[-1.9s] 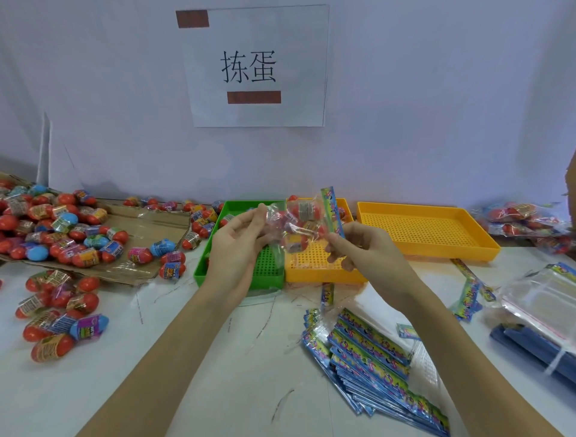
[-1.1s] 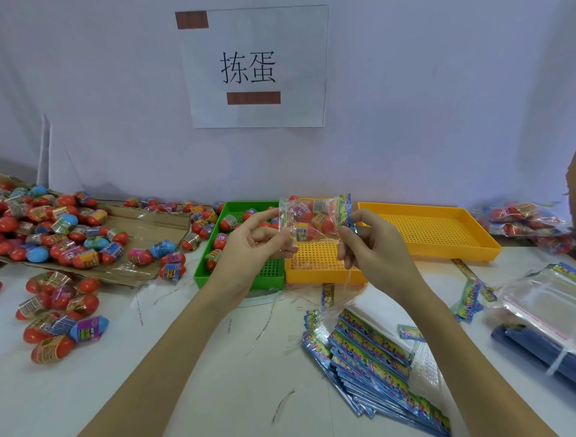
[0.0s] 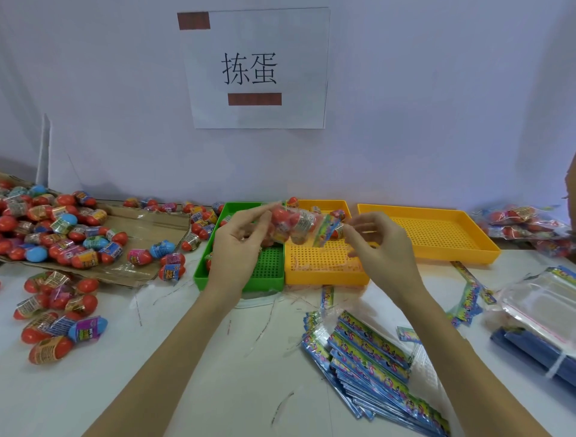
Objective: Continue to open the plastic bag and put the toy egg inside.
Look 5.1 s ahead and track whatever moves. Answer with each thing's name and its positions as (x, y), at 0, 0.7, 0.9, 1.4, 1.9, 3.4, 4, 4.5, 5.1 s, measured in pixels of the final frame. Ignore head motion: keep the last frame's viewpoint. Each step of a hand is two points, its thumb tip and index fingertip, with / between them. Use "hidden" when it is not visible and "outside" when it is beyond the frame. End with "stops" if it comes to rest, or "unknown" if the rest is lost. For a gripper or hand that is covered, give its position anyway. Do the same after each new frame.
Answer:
clear bag of red toy eggs with colorful header: (304, 226) (316, 227) (325, 225) (326, 252) (322, 220) (313, 211) (308, 237) (305, 241) (490, 171)
left hand: (268, 215)/(276, 203) (273, 227)/(281, 228) (260, 216)/(268, 221) (295, 236)/(298, 236) (304, 246)/(294, 229) (277, 222)/(288, 239) (281, 231)/(289, 231) (278, 227)/(288, 230) (365, 307)/(374, 280)
right hand: (346, 225)/(348, 228) (347, 220)/(331, 225) (359, 216)/(340, 223) (348, 216)/(331, 229) (354, 219)/(347, 217) (328, 241)/(332, 213) (329, 232)/(325, 245) (327, 226)/(320, 230) (394, 205)/(377, 208)

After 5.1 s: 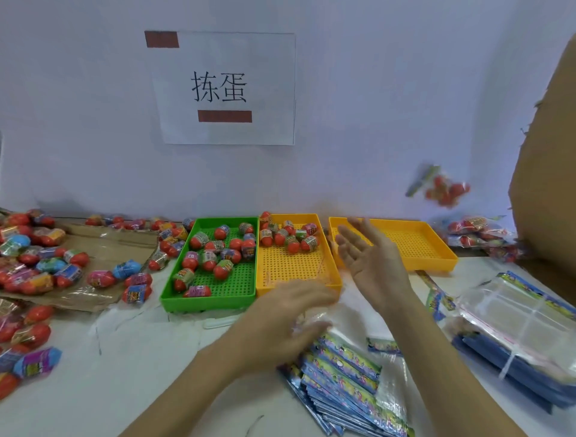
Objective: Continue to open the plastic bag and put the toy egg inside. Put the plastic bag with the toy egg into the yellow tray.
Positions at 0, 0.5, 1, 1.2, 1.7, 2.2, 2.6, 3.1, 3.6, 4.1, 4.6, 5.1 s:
clear bag of red toy eggs with colorful header: (441, 187) (481, 212) stops
clear plastic bag with colorful header: hidden (330, 307) (295, 280) (283, 259) (262, 254) (236, 239) (252, 238) (278, 278) (277, 270) (271, 271) (264, 272) (267, 271)
empty clear plastic bag with colorful header: hidden hidden (313, 298) (305, 284) (292, 271) (321, 257) (314, 262) (329, 254) (328, 253) (328, 253) (328, 253) (337, 261)
left hand: (334, 321)/(342, 293) (305, 291)/(315, 293) (280, 266)/(293, 275) (252, 250)/(266, 249) (264, 243)/(256, 250) (224, 230)/(228, 229) (242, 235)/(248, 235) (291, 268)/(295, 248) (272, 259)/(270, 262) (274, 265)/(268, 253) (271, 262)/(272, 235) (272, 259)/(268, 238)
right hand: (358, 219)/(344, 222) (343, 234)/(331, 235) (305, 275)/(298, 263) (314, 268)/(308, 263) (312, 253)/(314, 260) (357, 254)/(345, 239) (321, 235)/(309, 232) (311, 248)/(307, 255) (309, 249)/(305, 264) (298, 263)/(292, 256) (301, 260)/(295, 259) (292, 264)/(278, 267)

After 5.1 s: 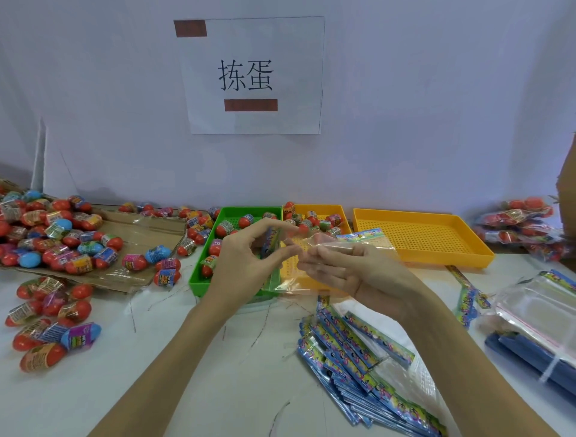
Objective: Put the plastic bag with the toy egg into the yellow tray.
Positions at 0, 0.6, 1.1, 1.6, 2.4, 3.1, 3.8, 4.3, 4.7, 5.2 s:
clear plastic bag with colorful header: (292, 259) (299, 257) (292, 255) (265, 236) (278, 260) (277, 258) (273, 264) (281, 252) (288, 256) (276, 250)
empty clear plastic bag with colorful header: (364, 252) (371, 258) (371, 253) (370, 249) (383, 257) (383, 258) (377, 260) (380, 260) (383, 260) (381, 269)
red toy egg with printed wrapper: hidden hidden (314, 236) (315, 233) (319, 205) (293, 228) (290, 242) (291, 236) (289, 252) (275, 247)
left hand: (298, 247)/(294, 227) (320, 283)/(316, 233) (297, 262)/(293, 242) (274, 244)/(258, 230) (297, 261)/(284, 242) (296, 245)/(285, 231) (285, 234)/(285, 224) (293, 256)/(286, 221) (299, 263)/(299, 229) (285, 260)/(287, 229)
right hand: (318, 253)/(304, 256) (301, 261)/(292, 259) (329, 225)/(311, 235) (320, 226)/(307, 215) (312, 213)/(318, 192) (295, 238)/(301, 223) (295, 234)/(289, 225) (303, 233)/(305, 229) (295, 237)/(297, 236) (296, 230)/(291, 227)

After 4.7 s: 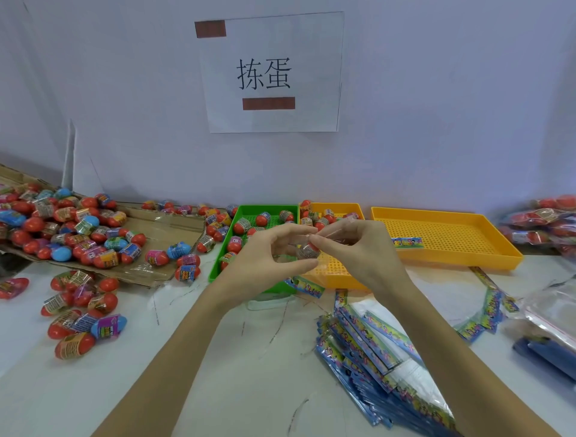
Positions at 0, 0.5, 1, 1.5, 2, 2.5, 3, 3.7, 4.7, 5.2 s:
clear plastic bag with colorful header: (306, 254) (294, 248) (269, 223) (276, 236) (292, 246) (292, 254) (291, 255) (290, 257) (298, 243) (298, 234)
empty clear plastic bag with colorful header: (409, 259) (407, 268) (405, 269) (423, 286) (423, 286) (423, 286) (423, 286) (423, 286) hidden hidden
red toy egg with printed wrapper: (307, 250) (293, 245) (258, 224) (264, 236) (276, 240) (282, 247) (285, 249) (284, 244) hidden hidden
red toy egg with printed wrapper: hidden hidden hidden (349, 226) (352, 237) (351, 198) (314, 220) (315, 230) (316, 244) (308, 241)
left hand: (318, 261)/(318, 227) (303, 258)/(305, 227) (279, 228)/(269, 213) (295, 238)/(284, 223) (298, 234)/(294, 227) (311, 248)/(295, 225) (314, 254)/(304, 226) (311, 246)/(307, 229) (296, 252)/(299, 224) (291, 240)/(299, 229)
right hand: (313, 236)/(315, 234) (314, 229)/(310, 225) (318, 240)/(321, 238) (340, 233)/(345, 227) (346, 238)/(349, 233) (350, 201)/(351, 186) (313, 224)/(318, 204) (310, 232)/(314, 221) (326, 226)/(325, 230) (316, 244)/(322, 238)

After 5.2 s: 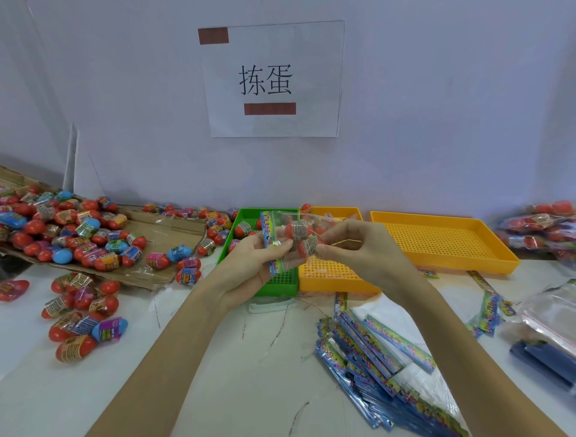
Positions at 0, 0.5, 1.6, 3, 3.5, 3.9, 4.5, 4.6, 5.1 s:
clear plastic bag with colorful header: (299, 238) (294, 240) (255, 233) (275, 229) (269, 224) (283, 228) (291, 243) (291, 245) (255, 234)
red toy egg with printed wrapper: hidden hidden (340, 229) (345, 212) (317, 247) (349, 206) (302, 239) (295, 246) (265, 246)
left hand: (292, 243)/(299, 233) (305, 249)/(312, 232) (272, 231)/(268, 223) (289, 243)/(276, 230) (281, 236)/(268, 224) (296, 246)/(285, 230) (312, 254)/(301, 239) (313, 254)/(302, 240) (265, 219)/(258, 216)
right hand: (317, 248)/(323, 242) (320, 241)/(312, 234) (346, 231)/(334, 216) (336, 222)/(347, 207) (311, 254)/(318, 236) (343, 213)/(359, 198) (307, 241)/(306, 230) (306, 243)/(302, 233) (316, 227)/(304, 221)

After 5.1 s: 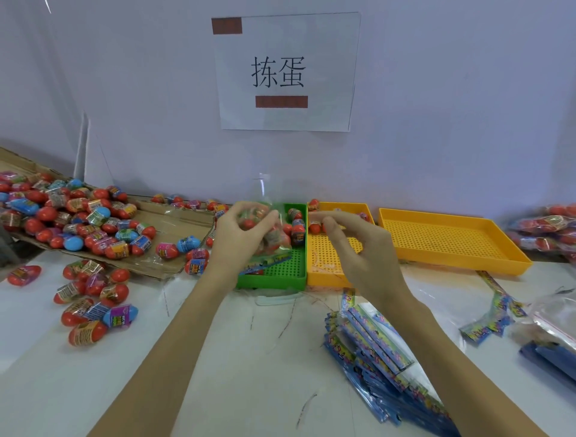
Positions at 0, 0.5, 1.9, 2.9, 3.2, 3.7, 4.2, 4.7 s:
clear plastic bag with colorful header: (265, 227) (220, 210) (298, 236) (300, 238) (300, 241) (295, 246) (320, 248) (328, 254)
red toy egg with pink wrapper: hidden (249, 267) (321, 213) (316, 229) (315, 236) hidden hidden hidden
left hand: (276, 212)/(268, 209) (227, 195)/(224, 202) (325, 238)/(312, 213) (328, 241)/(315, 210) (328, 243)/(319, 213) (314, 222)/(302, 213) (299, 213)/(303, 217) (299, 215)/(305, 219)
right hand: (327, 221)/(315, 215) (243, 282)/(240, 266) (324, 219)/(324, 199) (325, 226)/(323, 214) (321, 229)/(319, 223) (335, 206)/(344, 191) (342, 219)/(337, 219) (347, 215)/(342, 222)

